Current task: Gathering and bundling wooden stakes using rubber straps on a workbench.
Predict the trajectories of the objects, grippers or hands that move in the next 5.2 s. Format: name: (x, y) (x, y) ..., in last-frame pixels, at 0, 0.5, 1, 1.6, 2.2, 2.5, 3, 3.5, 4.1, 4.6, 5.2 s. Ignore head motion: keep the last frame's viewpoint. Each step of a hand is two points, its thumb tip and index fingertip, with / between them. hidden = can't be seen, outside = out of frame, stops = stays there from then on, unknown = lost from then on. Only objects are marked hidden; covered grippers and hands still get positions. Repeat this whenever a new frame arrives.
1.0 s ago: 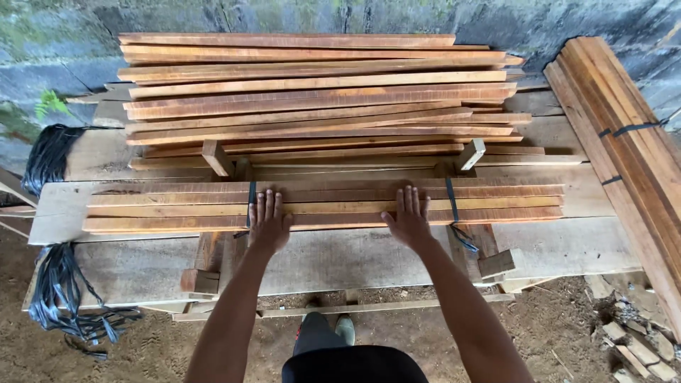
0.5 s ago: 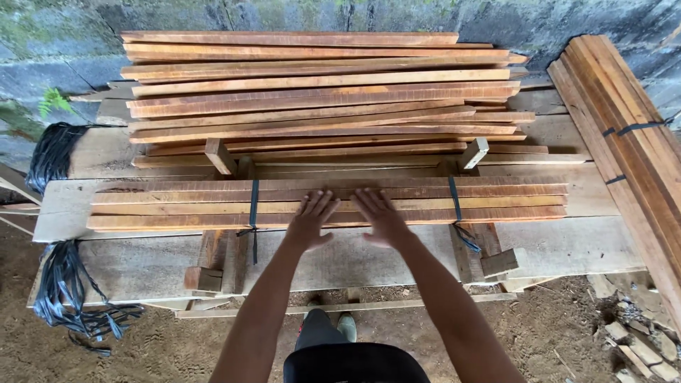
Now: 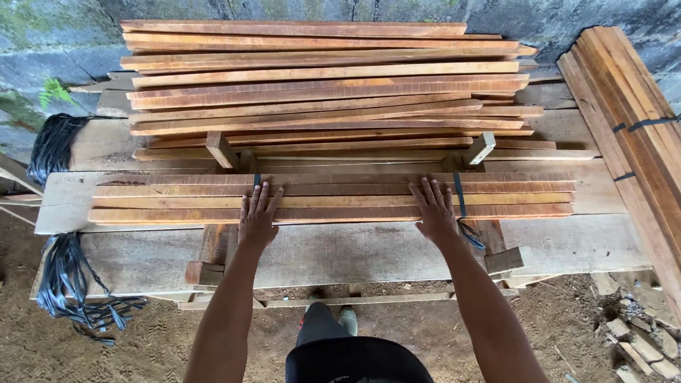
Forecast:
strapped bundle of wooden stakes: (333, 199) (332, 200) (333, 195) (334, 182) stops
left hand: (275, 227)/(281, 189) (266, 225)/(277, 188) (260, 216)/(277, 187) (263, 188)/(263, 166) (337, 175)/(343, 165) (291, 200)/(296, 167) (291, 198)/(295, 173) (293, 200)/(295, 175) stops
right hand: (420, 224)/(411, 184) (425, 212)/(409, 184) (434, 211)/(420, 183) (432, 195)/(438, 165) (367, 188)/(354, 168) (427, 197)/(424, 172) (425, 197)/(424, 173) (410, 203)/(416, 174) (406, 200)/(411, 174) stops

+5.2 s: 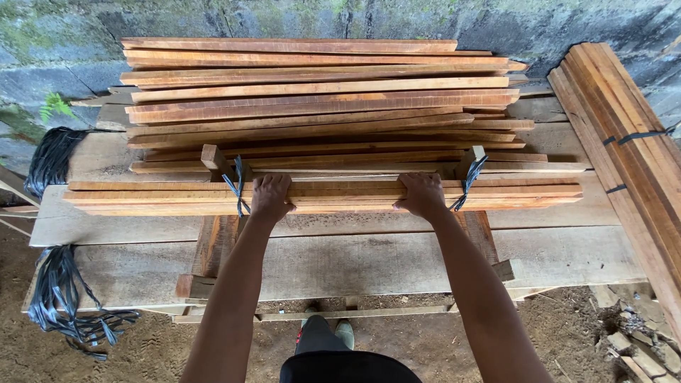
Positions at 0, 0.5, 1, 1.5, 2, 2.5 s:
strapped bundle of wooden stakes: (326, 197) (324, 202) (327, 220) (327, 198) stops
left hand: (290, 210)/(287, 185) (291, 213)/(288, 191) (294, 235)/(293, 206) (293, 204)/(285, 183) (292, 207)/(285, 187) (293, 209)/(286, 190)
right hand: (398, 208)/(401, 186) (398, 212)/(404, 195) (404, 231)/(405, 207) (396, 202)/(411, 181) stops

